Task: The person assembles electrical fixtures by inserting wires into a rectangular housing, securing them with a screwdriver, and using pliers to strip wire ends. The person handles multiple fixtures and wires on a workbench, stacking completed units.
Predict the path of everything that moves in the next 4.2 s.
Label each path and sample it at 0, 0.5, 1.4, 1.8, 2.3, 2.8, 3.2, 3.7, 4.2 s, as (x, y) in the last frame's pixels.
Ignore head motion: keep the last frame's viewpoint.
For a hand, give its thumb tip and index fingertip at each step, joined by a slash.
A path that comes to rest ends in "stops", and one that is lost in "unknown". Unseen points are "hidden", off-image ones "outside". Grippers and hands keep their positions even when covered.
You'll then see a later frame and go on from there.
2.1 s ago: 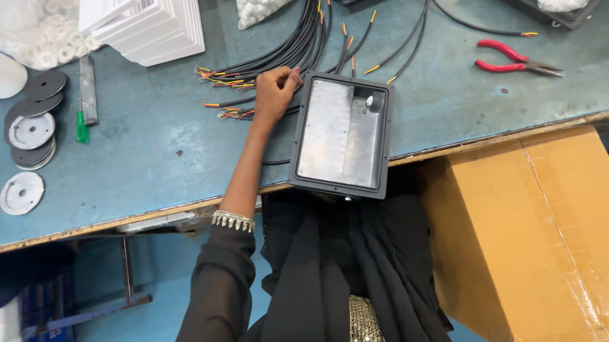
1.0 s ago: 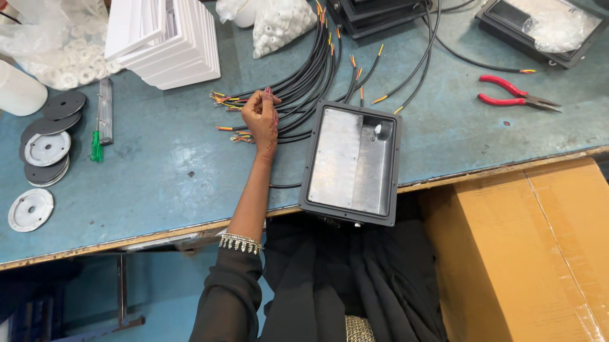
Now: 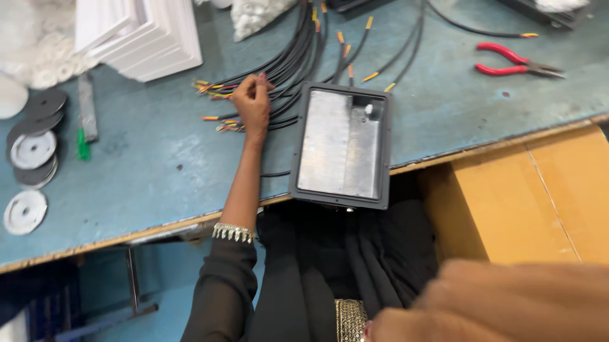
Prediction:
black rectangular fixture housing: (342, 144) (342, 144) (339, 144) (326, 135) (316, 123) (298, 124) stops
left hand: (262, 73)/(270, 88) (269, 74)/(275, 90) (305, 96)/(294, 107) (292, 92)/(289, 104) (279, 86)/(274, 96) (287, 77)/(285, 58) (285, 77)/(288, 69) stops
right hand: outside/(376, 318) (398, 265)/(385, 224) (392, 111)/(383, 102) (378, 87)/(372, 82) (343, 56)/(342, 54) (317, 51)/(319, 46) (320, 57)/(321, 58) (322, 62)/(317, 54) (320, 55)/(325, 66)

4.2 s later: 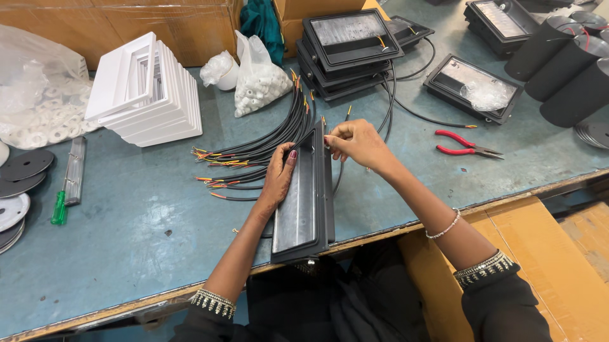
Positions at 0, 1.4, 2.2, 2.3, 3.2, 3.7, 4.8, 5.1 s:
black rectangular fixture housing: (304, 195) (306, 195) (307, 195) (307, 196) (308, 196) (327, 204) (353, 205) (354, 208)
small white gland cap: hidden hidden hidden hidden (351, 180) hidden (388, 171) (380, 173)
left hand: (295, 153)/(295, 146) (295, 152)/(295, 145) (297, 153)/(296, 145) (297, 153)/(296, 145) (299, 156)/(297, 149) (300, 162)/(297, 147) (300, 196)/(292, 188) (328, 191)/(303, 169)
right hand: (327, 139)/(329, 147) (329, 141)/(327, 135) (329, 142)/(325, 135) (330, 141)/(326, 138) (360, 183)/(353, 173) (371, 205)/(362, 201) (390, 176)/(388, 166) (383, 179)/(380, 169)

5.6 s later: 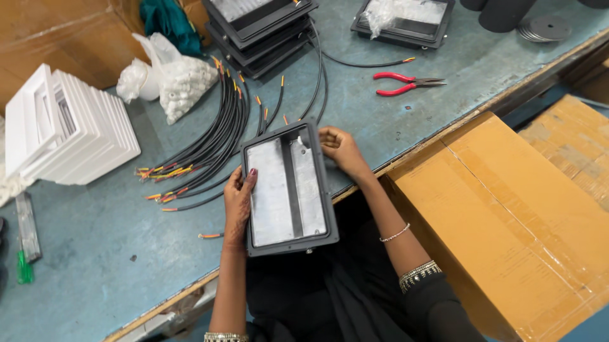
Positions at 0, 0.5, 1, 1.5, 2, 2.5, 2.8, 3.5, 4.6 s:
black rectangular fixture housing: (287, 188) (276, 185) (274, 184) (275, 185) (277, 185) (277, 185) (277, 186) (283, 185) (284, 188)
small white gland cap: (322, 135) (321, 133) (296, 123) hidden hidden hidden hidden hidden hidden
right hand: (318, 145)/(314, 135) (325, 139)/(323, 126) (298, 129)/(294, 116) (298, 131)/(297, 120) (302, 131)/(296, 122) (303, 131)/(298, 123) (298, 122)/(303, 134) (307, 131)/(302, 124) (312, 134)/(307, 129)

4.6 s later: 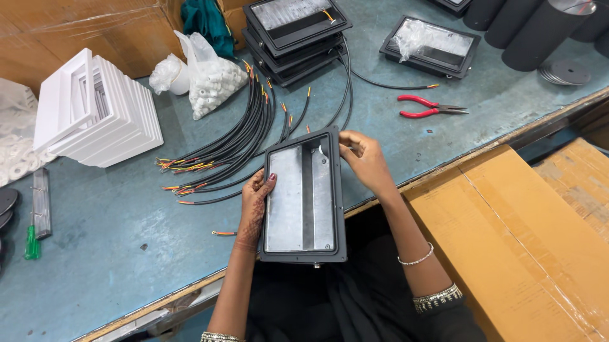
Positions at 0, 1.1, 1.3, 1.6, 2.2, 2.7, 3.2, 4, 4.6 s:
black rectangular fixture housing: (303, 198) (306, 200) (306, 202) (309, 203) (310, 204) (319, 206) (320, 203) (314, 202) (307, 199)
black cable with orange wire ends: (232, 234) (232, 234) (232, 234) (232, 234) (232, 234) (266, 228) (163, 202) (332, 58) (309, 67)
left hand: (274, 177)/(275, 168) (277, 178)/(277, 167) (278, 179)/(277, 168) (279, 180)/(278, 169) (281, 179)/(277, 168) (265, 234)/(261, 222) (157, 217)/(158, 219) (277, 123)/(291, 117) (274, 127)/(291, 121)
right hand: (338, 147)/(334, 142) (343, 147)/(341, 147) (345, 149)/(342, 148) (347, 157)/(343, 150) (341, 161)/(335, 154) (342, 163)/(337, 158) (348, 162)/(343, 153) (341, 158)/(339, 151) (351, 157)/(357, 144)

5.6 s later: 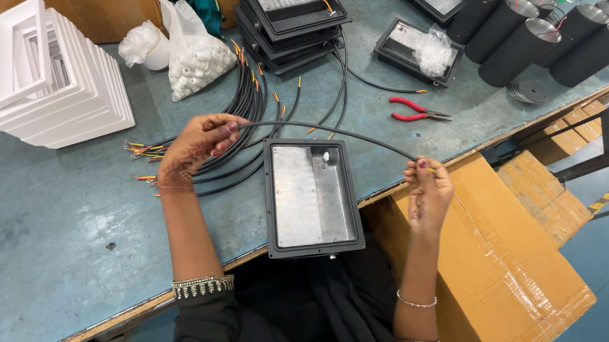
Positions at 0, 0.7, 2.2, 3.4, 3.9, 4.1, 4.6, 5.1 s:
black cable with orange wire ends: (328, 129) (244, 149) (238, 155) (227, 152) (227, 157) (235, 160) stops
left hand: (235, 126)/(245, 125) (168, 114)/(152, 105) (331, 169)/(335, 163) (328, 158)/(332, 150) (323, 154)/(322, 150) (318, 153)/(318, 152) (323, 154)/(320, 150) (321, 158)/(317, 157)
right hand: (424, 162)/(422, 158) (340, 175)/(337, 172) (383, 306)/(383, 281) (336, 146)/(335, 142) (345, 139)/(339, 141) stops

